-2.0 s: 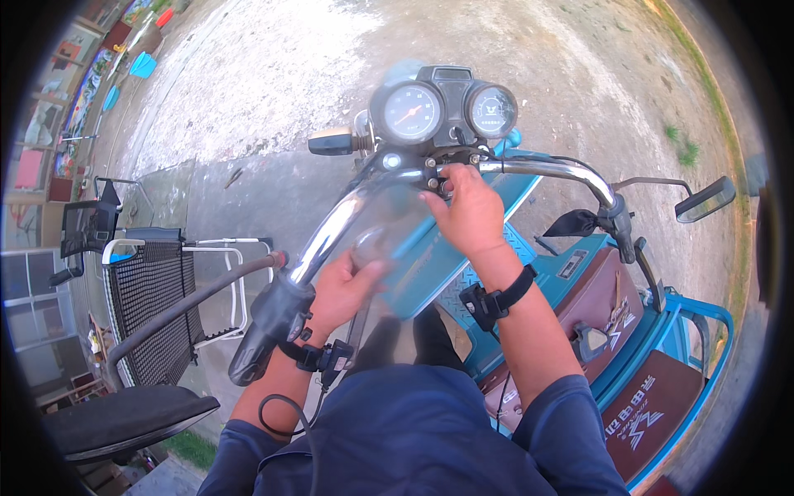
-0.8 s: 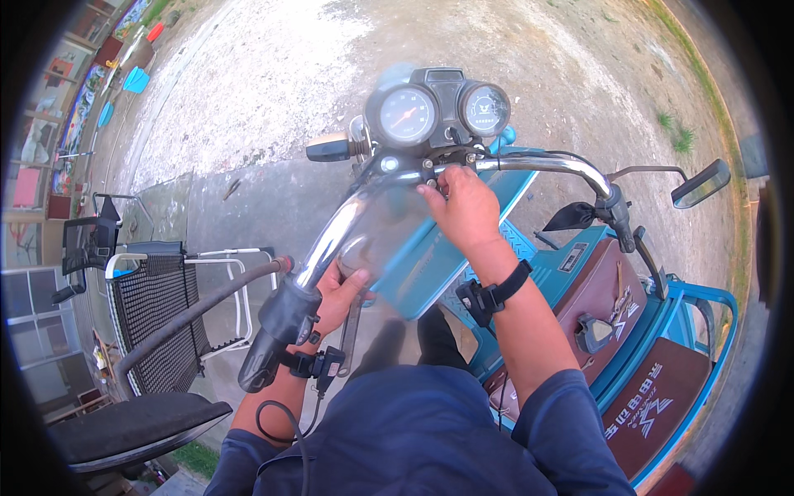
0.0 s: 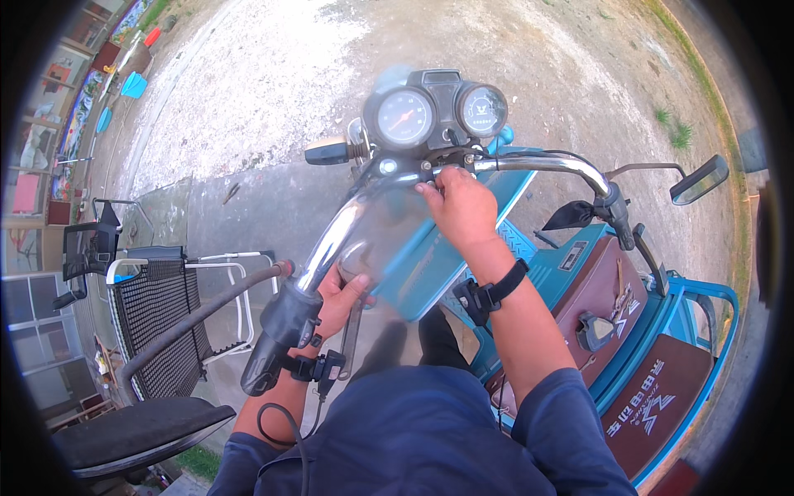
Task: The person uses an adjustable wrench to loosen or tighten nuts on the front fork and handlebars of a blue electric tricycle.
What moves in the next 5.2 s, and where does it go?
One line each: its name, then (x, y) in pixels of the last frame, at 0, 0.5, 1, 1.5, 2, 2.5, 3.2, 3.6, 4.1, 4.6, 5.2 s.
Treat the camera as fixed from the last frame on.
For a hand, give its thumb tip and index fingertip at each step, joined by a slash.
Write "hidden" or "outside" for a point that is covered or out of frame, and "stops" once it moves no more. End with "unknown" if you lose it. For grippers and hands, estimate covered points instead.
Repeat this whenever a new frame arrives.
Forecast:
left hand: (365, 276)/(367, 266) (365, 276)/(367, 265) (365, 277)/(367, 268) (364, 278)/(366, 269) (363, 279)/(366, 270) (363, 280)/(366, 270) (361, 284)/(363, 276) (359, 288)/(362, 278) stops

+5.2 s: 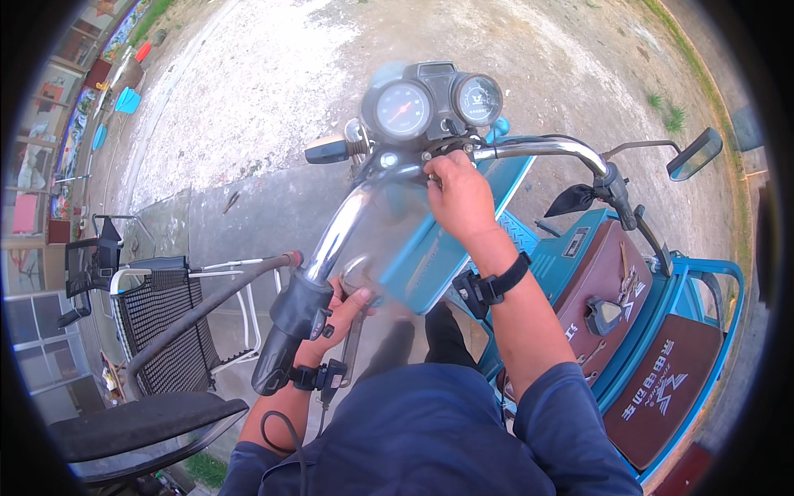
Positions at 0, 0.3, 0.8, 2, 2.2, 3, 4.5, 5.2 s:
large adjustable wrench: (356, 321) (355, 322) (354, 323) (355, 324) (355, 325) (355, 324) (364, 339) (381, 336)
small metal bolt: (433, 177) (431, 177) (433, 176) (437, 174) (436, 176) (435, 175) (576, 367) (574, 350)
left hand: (366, 290)/(367, 278) (364, 292)/(366, 278) (364, 292)/(366, 279) (363, 294)/(366, 281) (364, 294)/(366, 280) (364, 295)/(366, 280) (372, 312)/(374, 305) (390, 308)/(392, 299)
right hand: (426, 181)/(438, 172) (429, 183)/(434, 172) (426, 181)/(438, 173) (428, 181)/(440, 172) (425, 180)/(437, 172) (430, 182)/(437, 169) (576, 372)/(581, 369) (572, 347)/(578, 345)

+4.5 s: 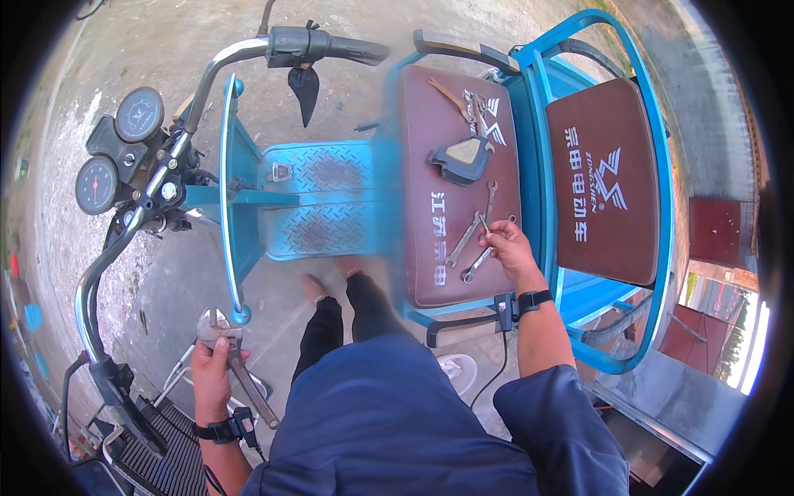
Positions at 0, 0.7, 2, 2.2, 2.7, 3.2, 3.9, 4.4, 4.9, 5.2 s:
small metal bolt: (485, 228) (469, 214) hidden hidden hidden hidden hidden hidden hidden hidden
left hand: (220, 338)/(224, 329) (213, 329)/(219, 317) (212, 352)/(214, 338) (206, 341)/(207, 325) stops
right hand: (489, 233)/(492, 226) (463, 212)/(469, 206) (155, 188)/(158, 180) (156, 184)/(159, 175) (160, 189)/(162, 178) (149, 194)/(156, 180) (147, 191)/(159, 179) (160, 190)/(169, 179) stops

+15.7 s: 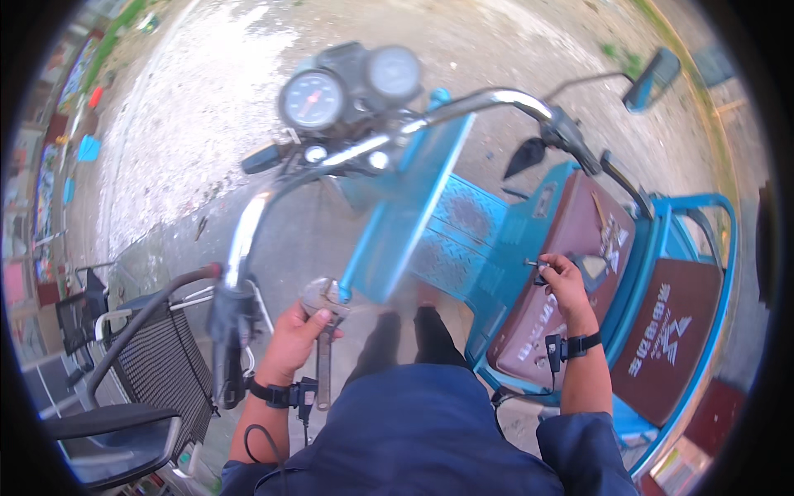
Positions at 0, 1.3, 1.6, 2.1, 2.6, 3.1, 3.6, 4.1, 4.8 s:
large adjustable wrench: (325, 337) (377, 224) (379, 211) (389, 222) (386, 223) (386, 226) (387, 222) (410, 217) (445, 207)
small metal bolt: (533, 263) (553, 289) hidden hidden hidden hidden hidden hidden hidden
left hand: (324, 311)/(330, 302) (383, 204)/(383, 206) (389, 188)/(386, 191) (395, 191)/(394, 194) (394, 192)/(392, 195) (394, 198)/(391, 200) (394, 194)/(392, 196) (409, 186)/(410, 189) (432, 181)/(441, 182)
right hand: (541, 266)/(540, 257) (554, 293)/(556, 285) (507, 278)/(509, 265) (402, 307)/(395, 298) (387, 301)/(373, 312) (384, 305)/(370, 312) (384, 301)/(371, 309) (424, 290)/(416, 298) (494, 254)/(488, 261)

